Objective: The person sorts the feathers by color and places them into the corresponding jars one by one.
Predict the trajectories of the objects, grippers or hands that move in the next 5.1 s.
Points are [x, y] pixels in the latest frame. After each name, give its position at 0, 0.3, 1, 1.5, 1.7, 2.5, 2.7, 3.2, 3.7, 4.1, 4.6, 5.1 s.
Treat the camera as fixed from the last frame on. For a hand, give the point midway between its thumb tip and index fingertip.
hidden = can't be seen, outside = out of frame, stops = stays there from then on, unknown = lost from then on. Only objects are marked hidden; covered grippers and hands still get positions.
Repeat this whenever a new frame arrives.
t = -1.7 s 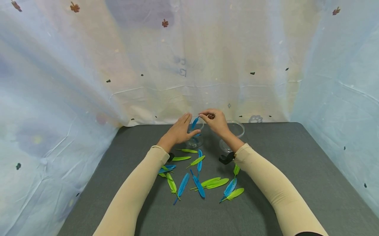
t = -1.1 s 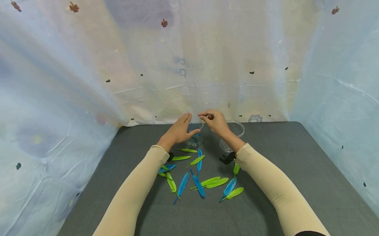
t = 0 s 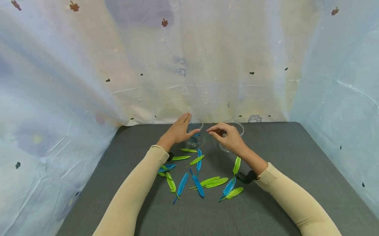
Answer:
blue feather: [229, 187] [229, 187] [229, 187] [229, 187] [226, 191] [226, 189] [226, 189] [225, 190] [224, 186] [225, 183] [226, 179] [222, 172]
right hand: [207, 133] [208, 147] [213, 175] [217, 192] [218, 195] [218, 197] [218, 198] [217, 199] [214, 191] [213, 181] [213, 173] [214, 165]

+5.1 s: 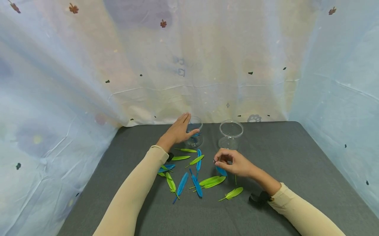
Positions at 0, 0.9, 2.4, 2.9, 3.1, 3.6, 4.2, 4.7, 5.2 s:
blue feather: [221, 170] [213, 144] [196, 122] [193, 123] [192, 124] [191, 126] hidden hidden hidden
right hand: [214, 164] [218, 139] [202, 118] [198, 117] [196, 118] [194, 120] [196, 121] [200, 126] [200, 148]

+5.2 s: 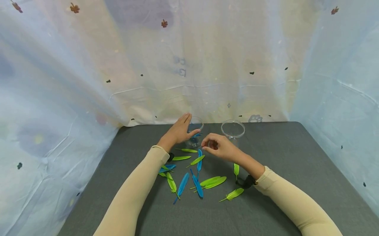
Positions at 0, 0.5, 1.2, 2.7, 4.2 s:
blue feather: [200, 161] [200, 161] [200, 156] hidden [218, 150]
right hand: [200, 149] [199, 168] [195, 177] [198, 175] [207, 151]

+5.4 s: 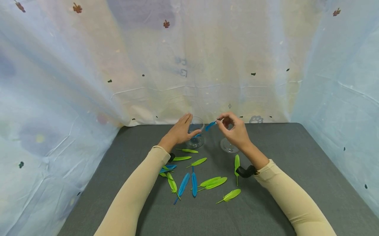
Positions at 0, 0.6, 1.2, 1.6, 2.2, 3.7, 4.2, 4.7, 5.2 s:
blue feather: [210, 126] [206, 118] [198, 121] [195, 123] [193, 125] [194, 128] stops
right hand: [216, 121] [213, 114] [205, 115] [200, 117] [197, 119] [204, 117] [205, 134] [199, 158] [195, 170]

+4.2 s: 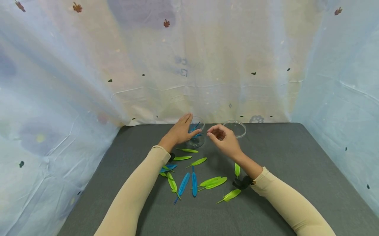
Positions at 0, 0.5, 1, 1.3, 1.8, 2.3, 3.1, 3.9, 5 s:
blue feather: [194, 184] [194, 184] [194, 184] [194, 184] [194, 184] [194, 184] [209, 178] [213, 170] [209, 147]
right hand: [205, 134] [199, 158] [195, 170] [194, 172] [192, 172] [191, 172] [193, 173] [196, 161] [206, 136]

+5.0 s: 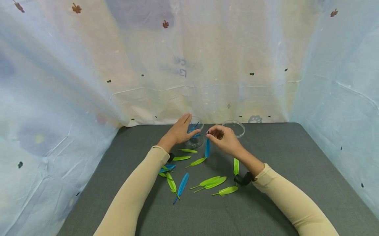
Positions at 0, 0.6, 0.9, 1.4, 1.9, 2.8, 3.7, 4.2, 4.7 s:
blue feather: [208, 147] [209, 134] [207, 127] [202, 120] [197, 122] [193, 126] [191, 134] stops
right hand: [205, 136] [209, 122] [211, 117] [209, 112] [202, 113] [195, 117] [200, 114] [198, 116] [193, 120]

